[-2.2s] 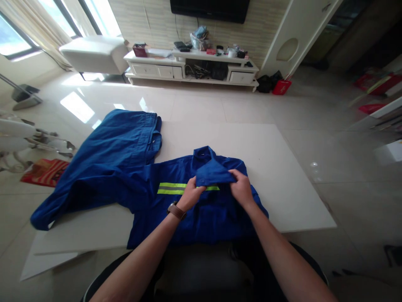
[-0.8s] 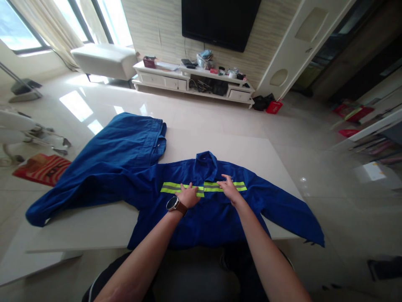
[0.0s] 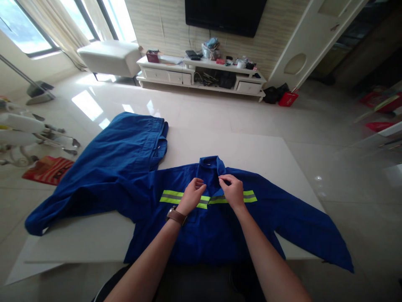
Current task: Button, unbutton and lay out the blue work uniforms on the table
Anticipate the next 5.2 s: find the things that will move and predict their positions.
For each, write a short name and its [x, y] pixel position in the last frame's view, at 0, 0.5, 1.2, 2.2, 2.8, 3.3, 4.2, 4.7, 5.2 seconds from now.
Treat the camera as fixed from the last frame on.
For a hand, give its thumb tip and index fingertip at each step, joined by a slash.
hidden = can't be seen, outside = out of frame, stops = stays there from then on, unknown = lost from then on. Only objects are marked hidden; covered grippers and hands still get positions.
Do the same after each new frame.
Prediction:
blue work jacket with reflective stripes: [207, 217] [214, 220] [216, 219] [209, 218] [209, 218] [207, 217] stops
left hand: [207, 185]/[205, 184] [205, 175]/[205, 168] [201, 169]/[200, 168] [203, 180]/[204, 174] [198, 174]/[197, 173] [204, 180]/[205, 170] [204, 183]/[202, 178] [202, 210]/[197, 193] [196, 217]/[192, 195]
right hand: [221, 178]/[217, 178] [223, 182]/[219, 183] [229, 182]/[224, 183] [223, 190]/[221, 177] [221, 191]/[221, 181] [221, 191]/[219, 182] [223, 188]/[220, 182] [221, 202]/[222, 192] [220, 209]/[221, 194]

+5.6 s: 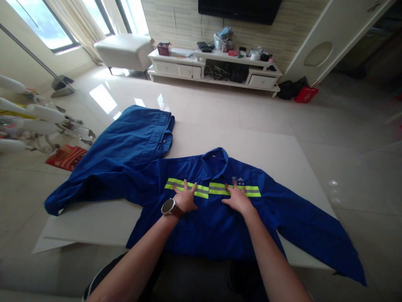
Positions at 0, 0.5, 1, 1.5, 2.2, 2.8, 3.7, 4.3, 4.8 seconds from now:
blue work jacket with reflective stripes: [207, 209] [209, 210] [211, 199] [212, 198] [211, 199] [211, 199] [212, 198] [212, 198] [213, 191]
right hand: [223, 201]/[225, 184] [228, 204]/[232, 193] [230, 196]/[231, 185] [230, 196]/[232, 188] [227, 194]/[227, 189] [226, 191]/[229, 182] stops

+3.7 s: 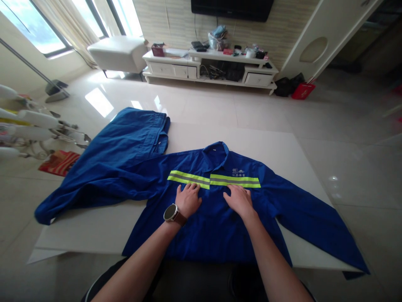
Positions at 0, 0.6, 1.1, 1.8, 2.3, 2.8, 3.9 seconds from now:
blue work jacket with reflective stripes: [209, 200] [209, 200] [210, 193] [208, 181] [210, 176] [209, 176] [216, 182]
left hand: [201, 198]/[203, 187] [201, 197]/[203, 189] [201, 200]/[201, 188] [194, 207]/[191, 202] [199, 192]/[200, 183] [200, 186]/[196, 171] [179, 283]/[191, 239]
right hand: [225, 192]/[226, 187] [224, 193]/[226, 187] [225, 194]/[228, 185] [226, 208]/[228, 198] [224, 197]/[227, 183] [222, 194]/[227, 179] [228, 268]/[222, 240]

